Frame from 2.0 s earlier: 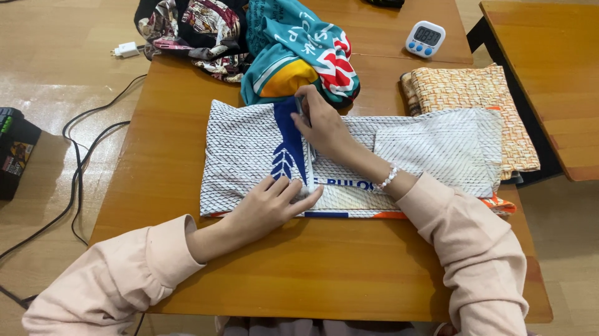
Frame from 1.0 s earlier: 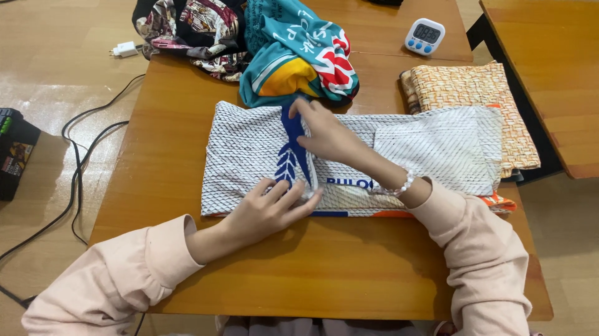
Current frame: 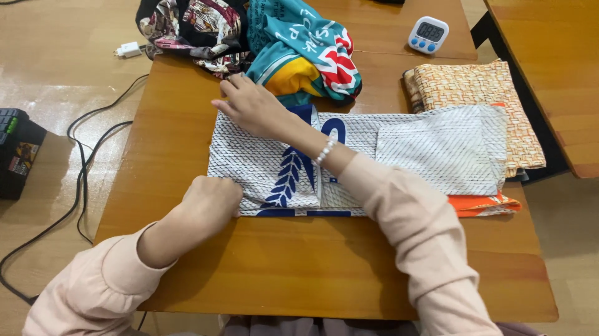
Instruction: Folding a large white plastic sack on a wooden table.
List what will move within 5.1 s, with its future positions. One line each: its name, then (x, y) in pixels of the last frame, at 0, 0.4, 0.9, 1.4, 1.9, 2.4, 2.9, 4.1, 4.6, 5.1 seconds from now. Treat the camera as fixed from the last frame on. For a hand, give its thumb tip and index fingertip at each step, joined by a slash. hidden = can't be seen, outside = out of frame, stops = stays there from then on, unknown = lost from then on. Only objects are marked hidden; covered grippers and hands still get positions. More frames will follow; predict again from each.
left hand: (236, 210)/(225, 205) (230, 212)/(220, 205) (220, 213)/(222, 207) (228, 220)/(222, 214) (256, 144)/(245, 117) (285, 194)/(289, 149) (288, 166)/(292, 129) (302, 147)/(302, 120) (297, 131)/(308, 124) (300, 129)/(307, 119)
right hand: (215, 105)/(226, 93) (217, 106)/(228, 102) (221, 95)/(231, 94) (224, 89)/(233, 90) (239, 79)/(236, 75) (190, 80)/(189, 71) (293, 216)/(287, 197) (299, 218)/(299, 208) (302, 210)/(297, 202) (305, 214)/(299, 204)

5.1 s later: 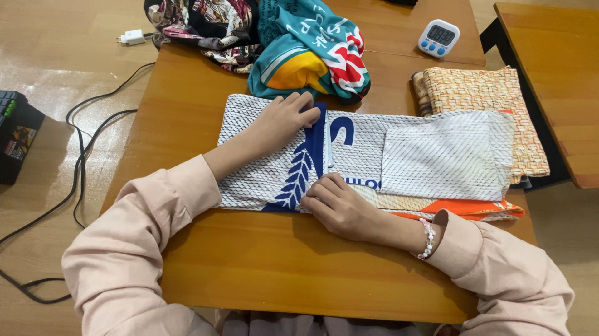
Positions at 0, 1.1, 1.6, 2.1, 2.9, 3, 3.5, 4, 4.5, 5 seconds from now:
left hand: (307, 125)/(315, 116) (319, 138)/(314, 115) stops

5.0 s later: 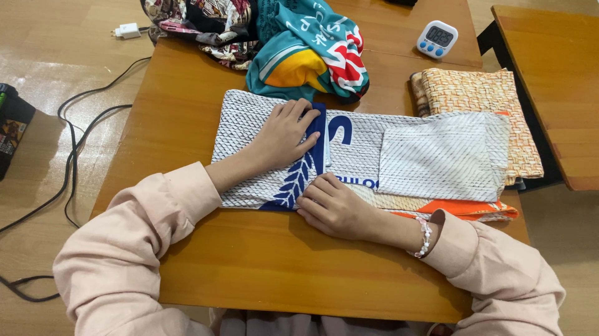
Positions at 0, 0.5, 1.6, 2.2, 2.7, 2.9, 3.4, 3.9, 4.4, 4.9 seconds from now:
left hand: (317, 137)/(315, 112) (318, 137)/(316, 112) (317, 136)/(317, 109) (318, 137)/(324, 116) (319, 143)/(325, 114) (304, 153)/(310, 124) (276, 158)/(281, 123) (238, 126)/(222, 95) (239, 128)/(239, 105) (244, 167)/(256, 126)

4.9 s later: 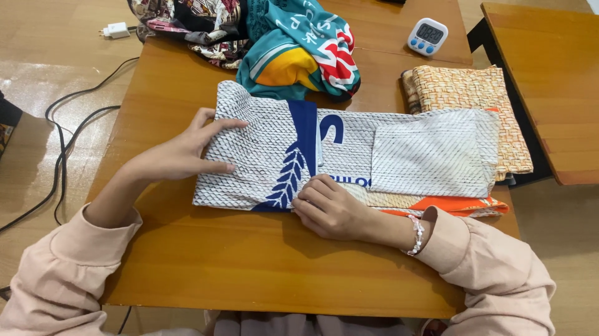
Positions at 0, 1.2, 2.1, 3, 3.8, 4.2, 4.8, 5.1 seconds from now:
white printed sack: (352, 158) (280, 147) (271, 144) (303, 153) stops
left hand: (235, 168)/(246, 126) (154, 147)/(164, 99) (164, 121)/(161, 72) (291, 149)/(286, 109) (307, 134)/(302, 103) (301, 148)/(300, 110) (301, 146)/(307, 115) (301, 144)/(306, 112)
right hand: (297, 211)/(295, 204) (299, 227)/(294, 224) (298, 229)/(292, 221) (299, 228)/(294, 223) (299, 227)/(295, 220) (299, 226)/(295, 220) (292, 216)/(287, 193) (294, 213)/(290, 194)

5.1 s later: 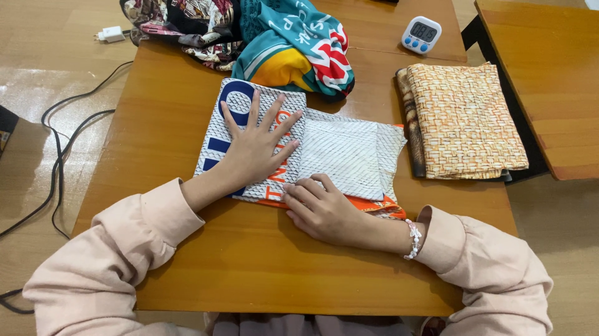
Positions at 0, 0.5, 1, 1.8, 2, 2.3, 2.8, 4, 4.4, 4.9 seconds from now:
left hand: (296, 144)/(300, 111) (297, 148)/(301, 116) (283, 131)/(287, 98) (229, 79)/(226, 75) (233, 79)/(228, 77) (234, 80)/(230, 80) (230, 73)/(229, 78) (238, 83)/(230, 78) (243, 93)/(235, 81) (242, 93)/(235, 81)

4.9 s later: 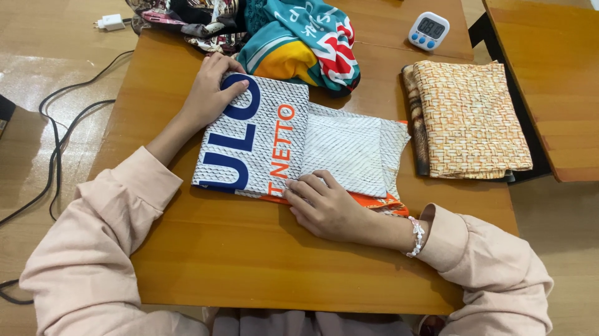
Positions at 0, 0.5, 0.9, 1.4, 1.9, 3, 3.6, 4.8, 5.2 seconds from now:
white printed sack: (301, 147) (301, 147) (301, 147) (301, 147) (307, 147) (256, 140) (297, 152) (298, 163) (302, 164)
left hand: (246, 87)/(239, 74) (246, 86)/(239, 74) (242, 80)/(237, 74) (242, 79)/(238, 74) (232, 80)/(222, 72) (188, 131)/(197, 86) (310, 169)/(316, 139) (339, 192)/(348, 163) (348, 178)/(352, 149)
right hand: (294, 209)/(287, 190) (294, 210)/(287, 191) (294, 210)/(287, 190) (296, 210)/(288, 190) (304, 214)/(294, 190) (320, 263)/(311, 243) (325, 277)/(313, 261) stops

